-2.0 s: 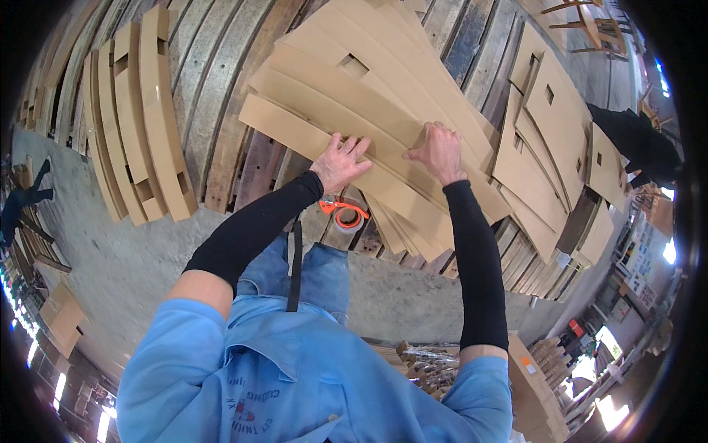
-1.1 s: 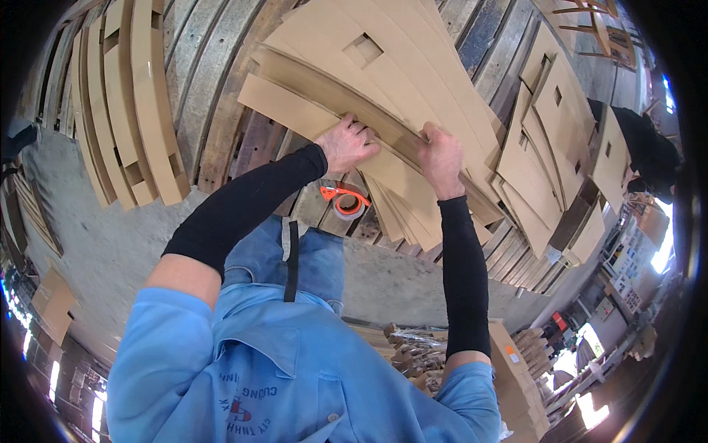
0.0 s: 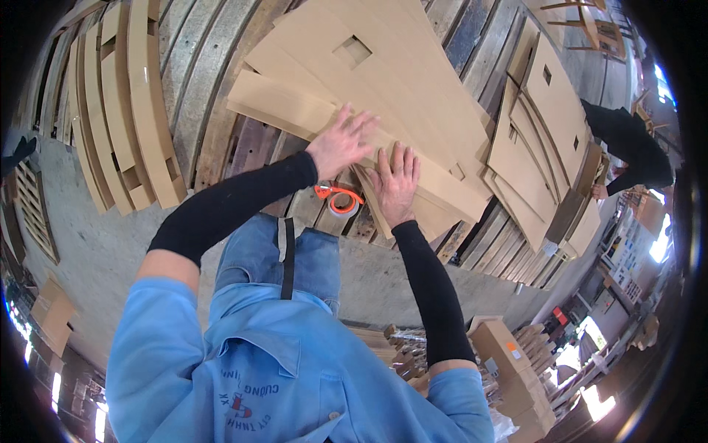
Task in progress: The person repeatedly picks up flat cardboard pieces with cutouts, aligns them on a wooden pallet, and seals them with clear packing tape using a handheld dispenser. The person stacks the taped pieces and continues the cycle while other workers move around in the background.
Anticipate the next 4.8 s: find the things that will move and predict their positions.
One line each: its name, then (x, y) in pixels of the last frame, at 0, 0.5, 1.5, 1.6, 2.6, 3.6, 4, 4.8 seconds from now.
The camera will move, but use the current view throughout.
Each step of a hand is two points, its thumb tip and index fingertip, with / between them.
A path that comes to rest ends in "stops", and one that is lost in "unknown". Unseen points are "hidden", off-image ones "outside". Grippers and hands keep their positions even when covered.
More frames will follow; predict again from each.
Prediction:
orange tape dispenser: (340, 199) (340, 199) (325, 203) (330, 209) (408, 134) (389, 100) (394, 144) (383, 183)
cardboard piece with cutouts: (363, 144) (374, 120) (367, 120) (370, 108) (368, 115) (371, 101) (361, 100) (320, 113)
left hand: (354, 155)/(363, 144) (346, 132)/(349, 125) (358, 139)/(357, 124) (362, 135)/(359, 121) (368, 142)/(365, 130) (364, 114)/(365, 83) (364, 118)/(364, 91) (347, 130)/(345, 103)
right hand: (372, 173)/(381, 149) (395, 143)/(383, 117) (337, 204)/(341, 196) (339, 216)/(344, 207) (413, 156)/(411, 131) (384, 122)/(386, 96) (391, 174)/(392, 147) (390, 196)/(398, 167)

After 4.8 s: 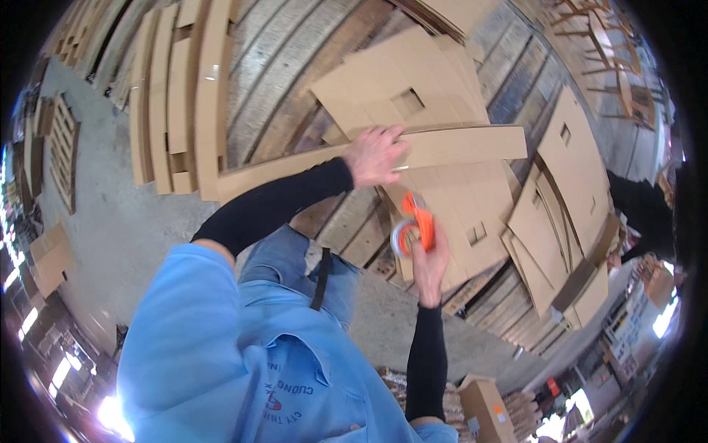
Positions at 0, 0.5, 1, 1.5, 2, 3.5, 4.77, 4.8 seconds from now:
orange tape dispenser: (415, 227) (354, 233) (365, 228) stops
cardboard piece with cutouts: (376, 154) (197, 55) (148, 86) stops
cardboard piece with cutouts: (431, 172) (431, 172) (426, 159) (418, 168) (403, 169) (401, 183) (393, 193) (394, 191)
left hand: (393, 173)/(396, 149) (226, 65)/(208, 48) (336, 79)/(319, 72) (323, 116)/(304, 92) (353, 187)/(355, 184) (396, 188)/(400, 186) (368, 218)/(389, 203) (370, 219)/(390, 204)
right hand: (418, 240)/(430, 216) (364, 242)/(364, 221) (387, 241)/(406, 222) (414, 247)/(425, 217) (394, 228)/(394, 213) (442, 189)/(442, 185) (450, 193)/(462, 191) (448, 197)/(459, 196)

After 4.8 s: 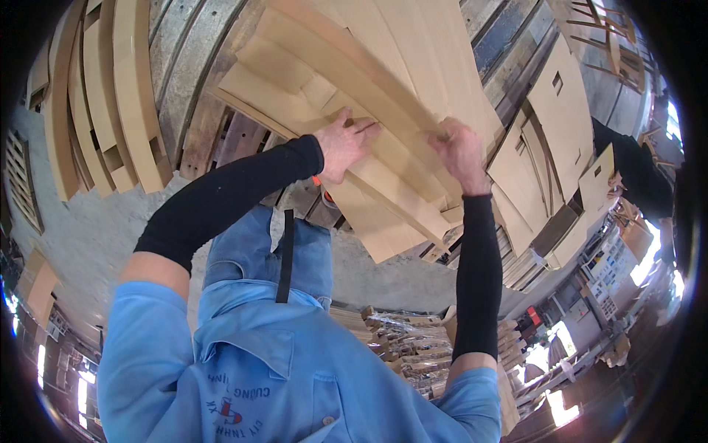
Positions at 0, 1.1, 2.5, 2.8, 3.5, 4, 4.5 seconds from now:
orange tape dispenser: (324, 192) (324, 192) (328, 179) (306, 174) (424, 155) (409, 113) (400, 139)
cardboard piece with cutouts: (360, 135) (368, 138) (375, 91) (371, 85) (365, 91) (367, 93) (374, 87)
left hand: (335, 176)/(357, 154) (414, 120)/(416, 112) (358, 107)/(364, 85) (355, 106)/(359, 87) (361, 113)/(362, 97) (360, 114)/(361, 100) (376, 104)/(401, 93)
right hand: (426, 146)/(439, 143) (402, 156)/(435, 111) (334, 187)/(352, 183) (315, 187)/(331, 184) (425, 172)/(441, 149) (409, 132)/(409, 109) (394, 164)/(402, 136)

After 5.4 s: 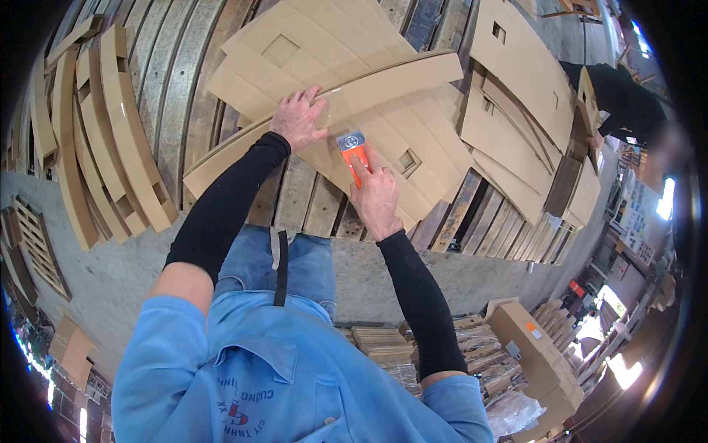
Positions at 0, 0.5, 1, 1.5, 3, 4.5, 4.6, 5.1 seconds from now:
orange tape dispenser: (354, 157) (344, 137) (312, 229) (314, 192) stops
cardboard piece with cutouts: (321, 113) (319, 105) (164, 95) (90, 145) stops
cardboard piece with cutouts: (354, 120) (354, 120) (354, 120) (354, 120) (339, 95) (326, 136) (324, 136) (339, 107)
left hand: (324, 132)/(317, 104) (345, 124)/(338, 92) (177, 129)/(154, 110) (184, 138)/(167, 121) (254, 47)/(227, 42) (304, 158)/(308, 150) (302, 157)/(306, 147) (317, 133)/(318, 126)
right hand: (360, 182)/(355, 158) (351, 151)/(349, 137) (326, 236)/(322, 213) (323, 195)/(331, 173) (342, 191)/(356, 155) (369, 180)/(372, 173) (369, 179)/(372, 169) (387, 127)/(403, 83)

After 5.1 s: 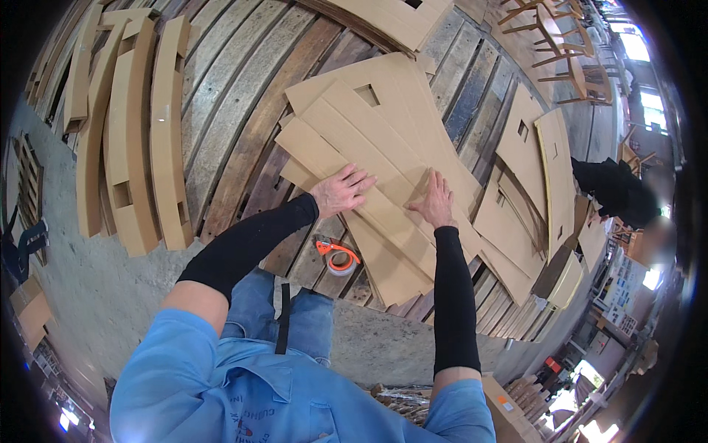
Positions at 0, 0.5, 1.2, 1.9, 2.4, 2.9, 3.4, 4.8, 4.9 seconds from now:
orange tape dispenser: (337, 255) (337, 255) (337, 255) (339, 263) (408, 177) (395, 225) (394, 205) (375, 260) (374, 265)
cardboard piece with cutouts: (376, 183) (381, 189) (375, 213) (368, 181) (366, 184) (367, 183) (362, 172) (350, 166) (348, 166)
left hand: (351, 202)/(354, 196) (351, 196)/(354, 192) (379, 224)/(391, 217) (357, 201)/(362, 187) (358, 201)/(363, 189) (357, 202)/(364, 188) (369, 187)/(385, 166) (357, 186)/(364, 155) (348, 186)/(350, 152)
right hand: (410, 208)/(433, 170) (404, 211)/(413, 194) (379, 244)/(387, 223) (344, 273)/(350, 268) (403, 193)/(412, 173) (390, 242)/(396, 226) (388, 222)/(396, 204) (377, 270)/(386, 251) (378, 276)/(386, 257)

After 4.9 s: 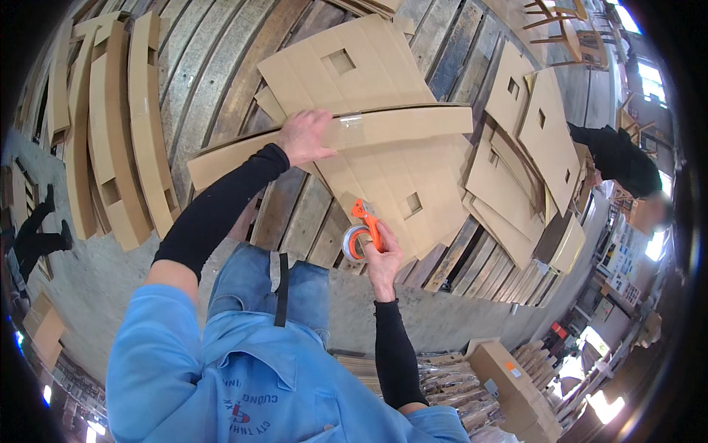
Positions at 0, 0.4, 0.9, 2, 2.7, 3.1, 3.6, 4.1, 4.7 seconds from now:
orange tape dispenser: (363, 231) (398, 174) (374, 142) (378, 172) (380, 172) (379, 145) (375, 147) (371, 198) (315, 217)
cardboard piece with cutouts: (330, 133) (341, 153) (344, 140) (344, 140) (345, 125) (348, 111) (345, 113) (322, 128) (78, 78)
left hand: (330, 153)/(329, 118) (336, 173)/(333, 153) (346, 159)/(346, 144) (345, 148)/(336, 134) (353, 129)/(351, 116) (347, 132)/(356, 115) (373, 128)/(369, 103) (361, 151)/(363, 128) (100, 114)/(83, 102)
right hand: (369, 242)/(376, 223) (406, 196)/(420, 167) (375, 158)/(381, 140) (374, 192)/(382, 173) (375, 196)/(383, 174) (373, 176)/(380, 154) (370, 166)/(376, 148) (378, 209)/(382, 182) (319, 210)/(318, 207)

